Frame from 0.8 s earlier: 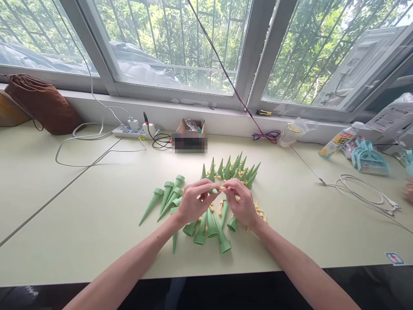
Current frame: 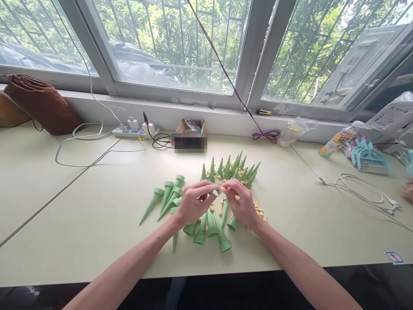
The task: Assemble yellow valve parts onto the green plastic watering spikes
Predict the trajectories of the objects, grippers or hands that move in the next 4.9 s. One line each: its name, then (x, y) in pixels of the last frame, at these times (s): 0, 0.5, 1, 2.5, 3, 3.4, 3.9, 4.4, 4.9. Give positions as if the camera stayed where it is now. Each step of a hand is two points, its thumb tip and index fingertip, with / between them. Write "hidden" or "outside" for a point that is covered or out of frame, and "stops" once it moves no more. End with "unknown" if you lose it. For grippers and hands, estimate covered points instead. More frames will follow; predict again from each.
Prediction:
green watering spike: (213, 192) (213, 193) (214, 193) (214, 194) (213, 194) (213, 187) (216, 185) (212, 181) (213, 178)
yellow valve part: (222, 189) (223, 189) (222, 190) (222, 190) (223, 190) (222, 185) (222, 185) (216, 182) (216, 179)
left hand: (217, 192)/(223, 192) (217, 193)/(223, 193) (218, 194)/(223, 193) (217, 194)/(223, 194) (216, 194)/(222, 193) (219, 189)/(220, 189) (219, 188)/(219, 191) (215, 187)/(210, 194) (215, 183)/(211, 189)
right hand: (226, 189)/(222, 190) (226, 190)/(222, 192) (226, 190)/(223, 193) (225, 191)/(223, 193) (225, 190)/(223, 194) (224, 186)/(222, 186) (226, 187)/(223, 188) (213, 202)/(221, 214) (208, 206)/(218, 217)

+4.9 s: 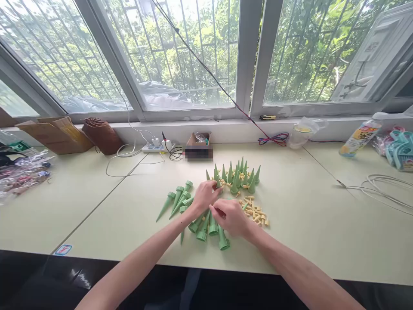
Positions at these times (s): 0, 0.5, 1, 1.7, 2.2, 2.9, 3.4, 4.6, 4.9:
green watering spike: (218, 183) (222, 180) (224, 178) (224, 180) (224, 176) stops
green watering spike: (166, 206) (166, 206) (166, 206) (166, 206) (166, 206) (166, 206) (172, 192) (190, 185) (213, 185)
left hand: (221, 187)/(218, 193) (226, 184)/(222, 188) (228, 183)/(223, 186) (233, 188)/(220, 193) (234, 188)/(221, 195) (207, 180)/(201, 190) (183, 184)/(182, 184) (195, 172)/(197, 172) (217, 175)/(217, 178)
right hand: (212, 207)/(221, 218) (212, 208)/(221, 219) (211, 209)/(220, 219) (212, 208)/(220, 219) (212, 208)/(221, 218) (213, 208)/(223, 219) (221, 197)/(223, 204) (227, 190)/(229, 201) (233, 186)/(232, 195)

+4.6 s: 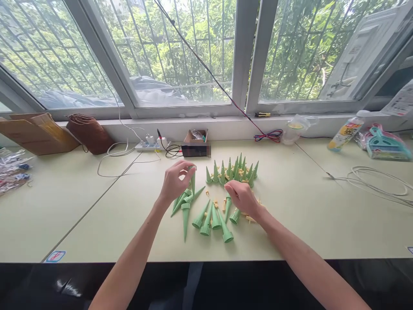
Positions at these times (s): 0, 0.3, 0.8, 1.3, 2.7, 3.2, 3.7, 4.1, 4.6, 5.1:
green watering spike: (193, 180) (213, 176) (212, 178) (214, 180) (209, 179) (209, 180) (210, 180) (211, 181) (212, 183) (213, 184)
yellow valve part: hidden hidden hidden hidden hidden (251, 193) (242, 183) (236, 185) (228, 187) (228, 188)
left hand: (195, 169)/(197, 169) (218, 171)/(217, 174) (220, 179)/(221, 182) (222, 180)/(223, 179) (221, 178)/(222, 182) (220, 177)/(221, 183) (220, 178)/(221, 184) (223, 179)/(223, 186) stops
right hand: (228, 185)/(229, 196) (234, 181)/(232, 190) (224, 198)/(228, 202) (228, 197)/(231, 202) (252, 190)/(249, 190) (254, 192)/(252, 193) (244, 184)/(245, 187) (237, 185)/(238, 187) (231, 190)/(229, 189) (231, 190)/(229, 191)

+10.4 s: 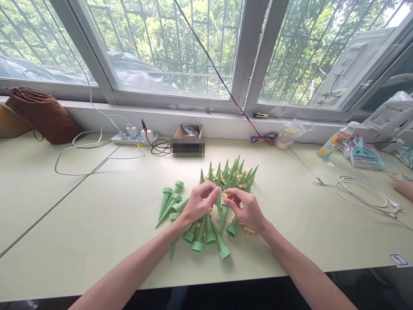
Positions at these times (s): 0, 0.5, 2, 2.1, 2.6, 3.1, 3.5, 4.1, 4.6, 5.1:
left hand: (220, 190)/(221, 196) (221, 191)/(222, 197) (225, 197)/(225, 197) (225, 197)/(226, 197) (224, 196)/(225, 198) (222, 192)/(220, 194) stops
right hand: (225, 200)/(224, 195) (228, 197)/(225, 192) (230, 194)/(227, 195) (230, 194)/(227, 196) (230, 194)/(226, 196) (228, 198)/(225, 189) (229, 197)/(224, 190) (228, 198)/(224, 192) (229, 199)/(226, 201) (227, 199)/(227, 204)

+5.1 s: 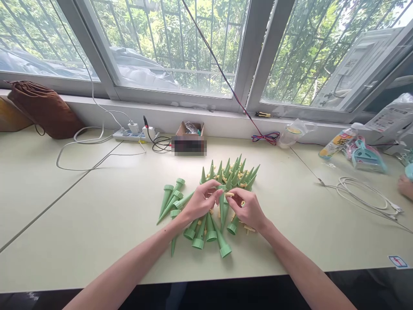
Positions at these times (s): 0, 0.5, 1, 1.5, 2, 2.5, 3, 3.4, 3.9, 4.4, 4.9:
right hand: (228, 197)/(227, 202) (229, 195)/(229, 203) (230, 193)/(234, 206) (228, 194)/(227, 196) (228, 197)/(225, 191) (229, 195)/(227, 199) (229, 194)/(228, 200) (228, 198)/(226, 189) (227, 198)/(226, 196) stops

